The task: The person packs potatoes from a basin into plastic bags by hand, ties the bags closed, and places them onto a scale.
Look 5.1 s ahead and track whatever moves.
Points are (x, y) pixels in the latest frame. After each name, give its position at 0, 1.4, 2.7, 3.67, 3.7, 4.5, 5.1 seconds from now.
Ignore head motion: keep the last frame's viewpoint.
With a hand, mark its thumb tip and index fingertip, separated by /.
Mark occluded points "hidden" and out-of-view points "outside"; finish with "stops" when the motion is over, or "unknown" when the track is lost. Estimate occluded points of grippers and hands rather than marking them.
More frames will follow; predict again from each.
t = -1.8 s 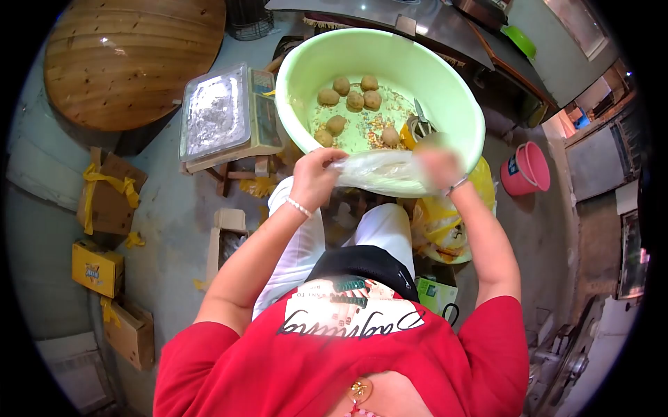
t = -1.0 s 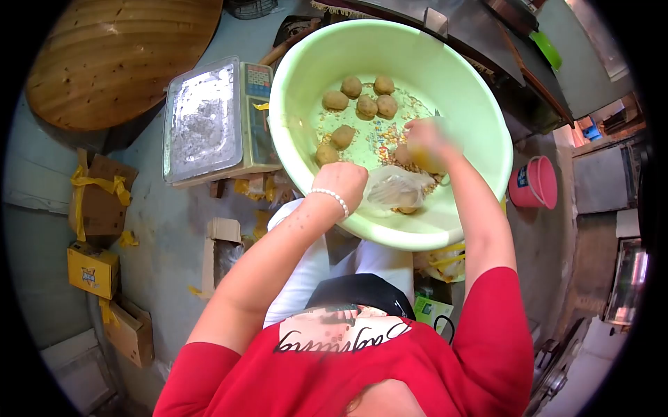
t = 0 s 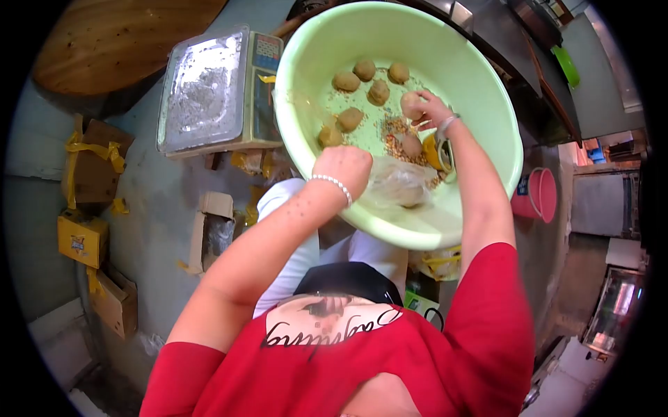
clear plastic bag: (399, 182) (391, 183) (393, 182) (391, 190) (393, 190) (387, 197) (401, 202)
brown potato: (411, 105) (371, 182) (370, 184) (375, 198) (378, 198) hidden hidden
left hand: (356, 169)/(353, 172) (358, 176)/(355, 175) (362, 168)/(351, 167) (380, 153)/(371, 155) (381, 153)/(373, 156) (399, 156)/(396, 160) (423, 154)/(424, 155)
right hand: (411, 108)/(411, 98) (411, 185)/(415, 168) (417, 165)/(417, 163) (424, 146)/(419, 136) (423, 147)/(418, 135) (412, 153)/(403, 138) (435, 204)/(434, 180)

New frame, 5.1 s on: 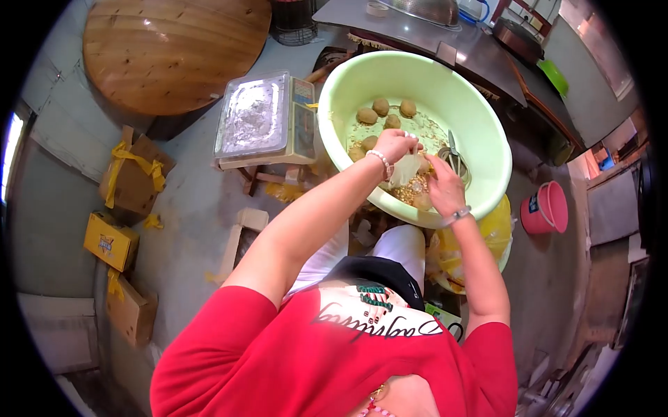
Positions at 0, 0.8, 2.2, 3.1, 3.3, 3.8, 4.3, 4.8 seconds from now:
clear plastic bag: (405, 169) (268, 69) (233, 96) (233, 96) (233, 96) (233, 96) (233, 96) (236, 82)
brown potato: hidden (268, 91) hidden (257, 100) stops
left hand: (417, 140)/(418, 142) (270, 10)/(273, 9) (256, 167)/(252, 159) (274, 262)/(272, 262) (275, 263)/(273, 262) (253, 226)/(254, 225) (212, 129)/(210, 126) (224, 74)/(219, 84)
right hand: (432, 176)/(427, 156) (428, 202)/(426, 197) (429, 203)/(425, 198) (429, 202)/(425, 196) (428, 202)/(425, 197) (411, 196)/(408, 194) stops

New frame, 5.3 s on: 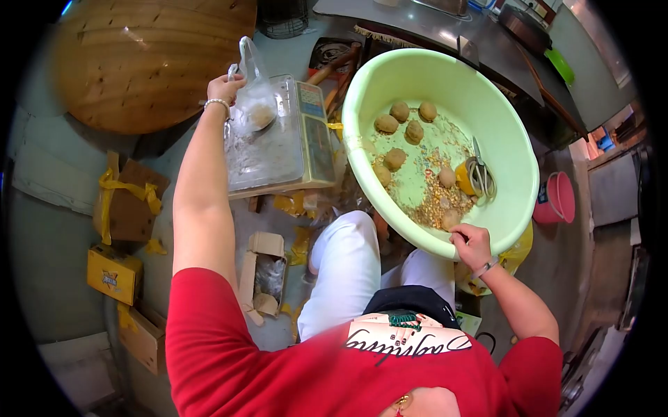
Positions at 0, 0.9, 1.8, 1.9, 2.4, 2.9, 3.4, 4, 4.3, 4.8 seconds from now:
clear plastic bag: (253, 102) (284, 87) (428, 106) (462, 166) (474, 222) (467, 206) (469, 209) (471, 215) (462, 213) (444, 210)
brown potato: (260, 116) hidden (389, 122) (432, 185) (447, 224) (437, 208) hidden hidden hidden hidden
left hand: (244, 81)/(240, 80) (288, 95)/(285, 78) (484, 61)/(470, 60) (490, 118)/(476, 116) (460, 178)/(449, 173) (444, 163)/(439, 162) (473, 179)/(472, 175) (459, 197)/(463, 170) (454, 204)/(458, 193) (445, 183)/(449, 181)
right hand: (455, 235)/(453, 232) (456, 236)/(453, 233) (462, 228)/(459, 225) (461, 221)/(464, 206) (448, 209)/(443, 198) (449, 186)/(441, 185) (445, 188)/(443, 187) (465, 172)/(451, 177) (465, 175)/(449, 182) (450, 187)/(447, 182)

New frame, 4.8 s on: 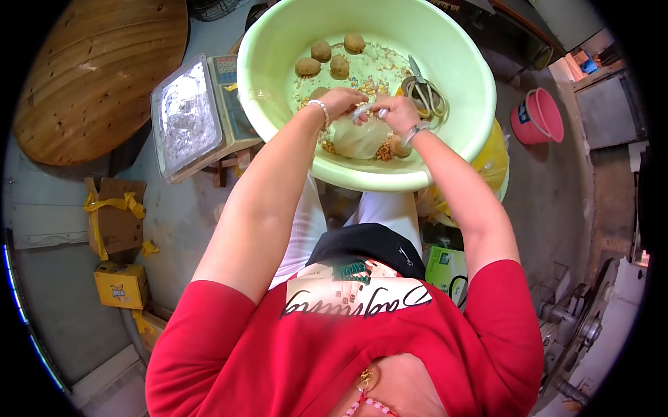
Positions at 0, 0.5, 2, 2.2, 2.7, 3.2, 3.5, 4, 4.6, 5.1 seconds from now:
clear plastic bag: (358, 136) (351, 141) (350, 146) (337, 136) (213, 194) (190, 244) (217, 261) (229, 266) (239, 254) (238, 251)
brown potato: hidden hidden hidden hidden (229, 207) (194, 252) hidden hidden hidden hidden
left hand: (361, 107)/(370, 104) (342, 110)/(338, 106) (370, 119)/(366, 117) (347, 95)/(351, 98) (187, 151)/(194, 140) (181, 236)/(187, 235) (208, 242)/(210, 246) (220, 274)/(219, 272) (242, 266)/(237, 260) (256, 261)/(245, 249)
right hand: (374, 111)/(370, 106) (372, 131)/(364, 132) (371, 111)/(367, 110) (363, 107)/(356, 102) (273, 186)/(236, 163) (327, 168)/(319, 154) (327, 165)/(319, 153) stops

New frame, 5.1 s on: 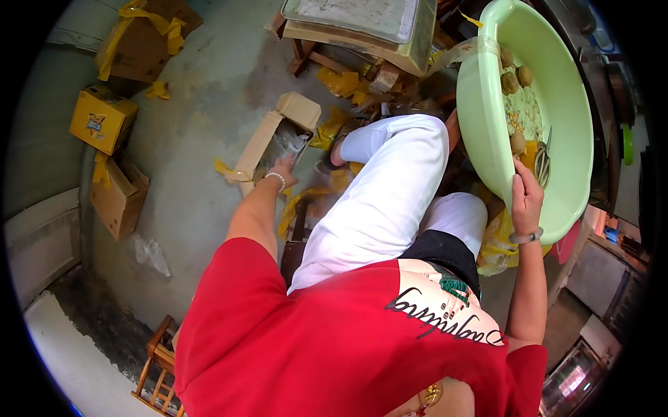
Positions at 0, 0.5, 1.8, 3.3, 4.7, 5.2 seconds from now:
left hand: (294, 179)/(287, 157) (288, 166)/(285, 160) (544, 157)/(541, 152) (534, 153)/(532, 146) stops
right hand: (519, 177)/(515, 160) (518, 175)/(514, 161) (531, 201)/(528, 192) (523, 227)/(526, 226) (511, 220)/(515, 211) (518, 217)/(515, 214)

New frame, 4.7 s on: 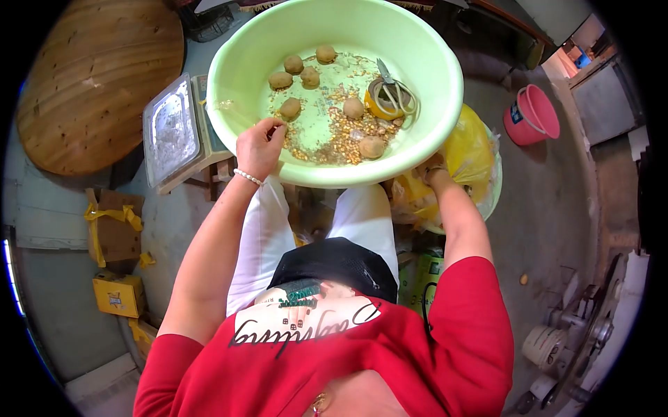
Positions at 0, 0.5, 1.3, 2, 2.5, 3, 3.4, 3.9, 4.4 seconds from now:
clear plastic bag: hidden hidden hidden hidden (442, 175) (379, 211) (350, 189) (320, 172) (326, 174)
left hand: (281, 128)/(280, 124) (282, 129)/(281, 126) (282, 129)/(281, 125) (282, 132)/(283, 128) (329, 165)/(331, 158) (373, 186)/(373, 182) (312, 163)/(312, 175) (293, 160)/(301, 165) (294, 179)/(293, 163)
right hand: (416, 168)/(416, 156) (423, 158)/(422, 158) (419, 165)/(422, 162) (421, 163)/(424, 161) (464, 170)/(466, 164) (403, 168)/(398, 164) (365, 170)/(379, 131) (313, 187)/(310, 174) (345, 148)/(343, 144)

